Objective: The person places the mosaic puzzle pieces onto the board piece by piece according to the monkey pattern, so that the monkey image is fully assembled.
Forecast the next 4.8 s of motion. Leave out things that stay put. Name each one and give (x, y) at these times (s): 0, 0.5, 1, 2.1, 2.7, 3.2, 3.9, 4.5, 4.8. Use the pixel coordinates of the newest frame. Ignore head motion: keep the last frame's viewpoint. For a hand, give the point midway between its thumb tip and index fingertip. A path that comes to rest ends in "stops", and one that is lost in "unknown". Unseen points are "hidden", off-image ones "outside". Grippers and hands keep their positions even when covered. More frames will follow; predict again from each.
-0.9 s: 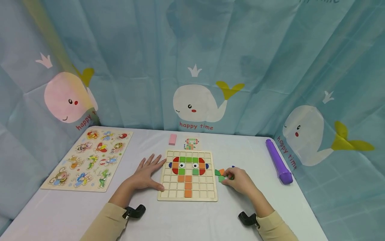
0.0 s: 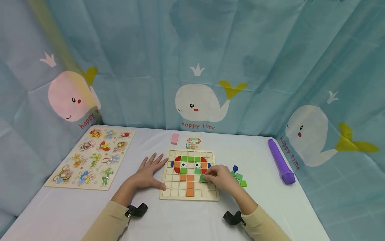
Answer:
green square tile: (203, 179) (192, 180) (183, 183) stops
green square tile: (239, 177) (239, 177) (239, 177) (239, 177) (239, 177) (239, 176) (229, 172) (209, 178) (199, 184)
right hand: (200, 179) (189, 180) (179, 184) (213, 171) (237, 175) (235, 178) (227, 177) (207, 182) (197, 185)

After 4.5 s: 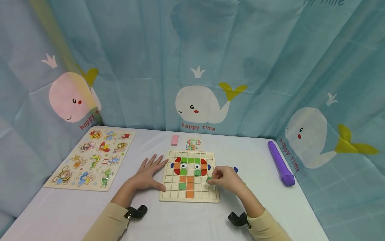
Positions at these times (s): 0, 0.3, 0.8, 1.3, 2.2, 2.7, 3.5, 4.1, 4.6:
green square tile: (209, 179) (199, 185) (185, 192) (182, 193) stops
green quarter-circle tile: (235, 183) (235, 183) (235, 183) (235, 183) (235, 183) (233, 182) (231, 181) (217, 178) (199, 184)
right hand: (207, 183) (197, 187) (182, 193) (179, 193) (197, 184) (219, 181) (225, 183) (212, 180) (196, 185)

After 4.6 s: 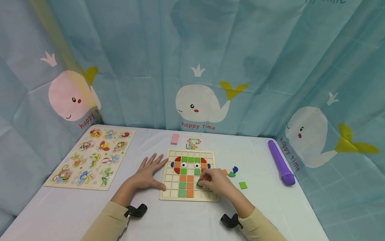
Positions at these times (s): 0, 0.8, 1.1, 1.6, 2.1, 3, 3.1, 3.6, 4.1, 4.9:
lime green square tile: (243, 185) (243, 185) (243, 185) (243, 185) (242, 183) (218, 180) (215, 178) (201, 181) (184, 182) (175, 186)
right hand: (196, 184) (194, 185) (207, 179) (229, 178) (239, 187) (216, 182) (212, 182) (198, 182) (181, 181) (173, 184)

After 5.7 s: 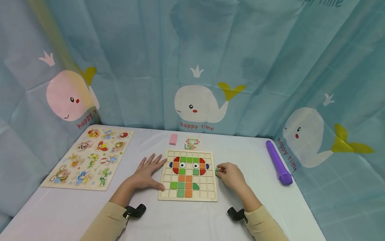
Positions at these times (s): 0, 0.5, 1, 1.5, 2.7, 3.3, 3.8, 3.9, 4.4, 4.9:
green quarter-circle tile: (217, 171) (218, 172) (205, 167) (182, 173) (175, 178) stops
orange square tile: (223, 172) (223, 172) (223, 172) (223, 172) (223, 172) (224, 171) (224, 170) (223, 171) (219, 172) (192, 177)
right hand: (212, 173) (214, 175) (200, 169) (177, 174) (175, 177) (202, 172) (218, 172) (219, 173) (214, 175) (188, 177)

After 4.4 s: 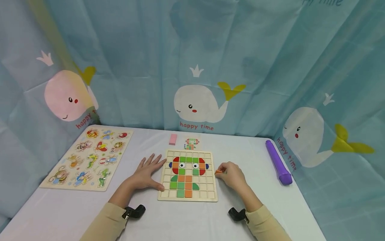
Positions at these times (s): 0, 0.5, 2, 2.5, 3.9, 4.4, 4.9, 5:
orange square tile: (219, 172) (192, 177) (174, 194) stops
green quarter-circle tile: (230, 174) (230, 174) (230, 174) (228, 173) (206, 178) (181, 183) (170, 191) (169, 192)
right hand: (214, 175) (188, 177) (188, 182) (222, 176) (202, 181) (177, 187) (165, 193) (163, 193)

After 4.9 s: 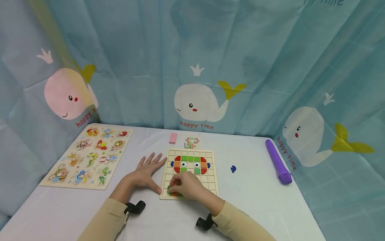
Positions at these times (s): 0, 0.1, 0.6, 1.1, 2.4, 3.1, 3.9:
blue semicircle tile: (233, 169) (233, 169) (233, 169) (233, 169) (232, 167) (224, 167) (214, 166)
right hand: (165, 192) (163, 192) (163, 192) (179, 180) (227, 171) (227, 172) (210, 169)

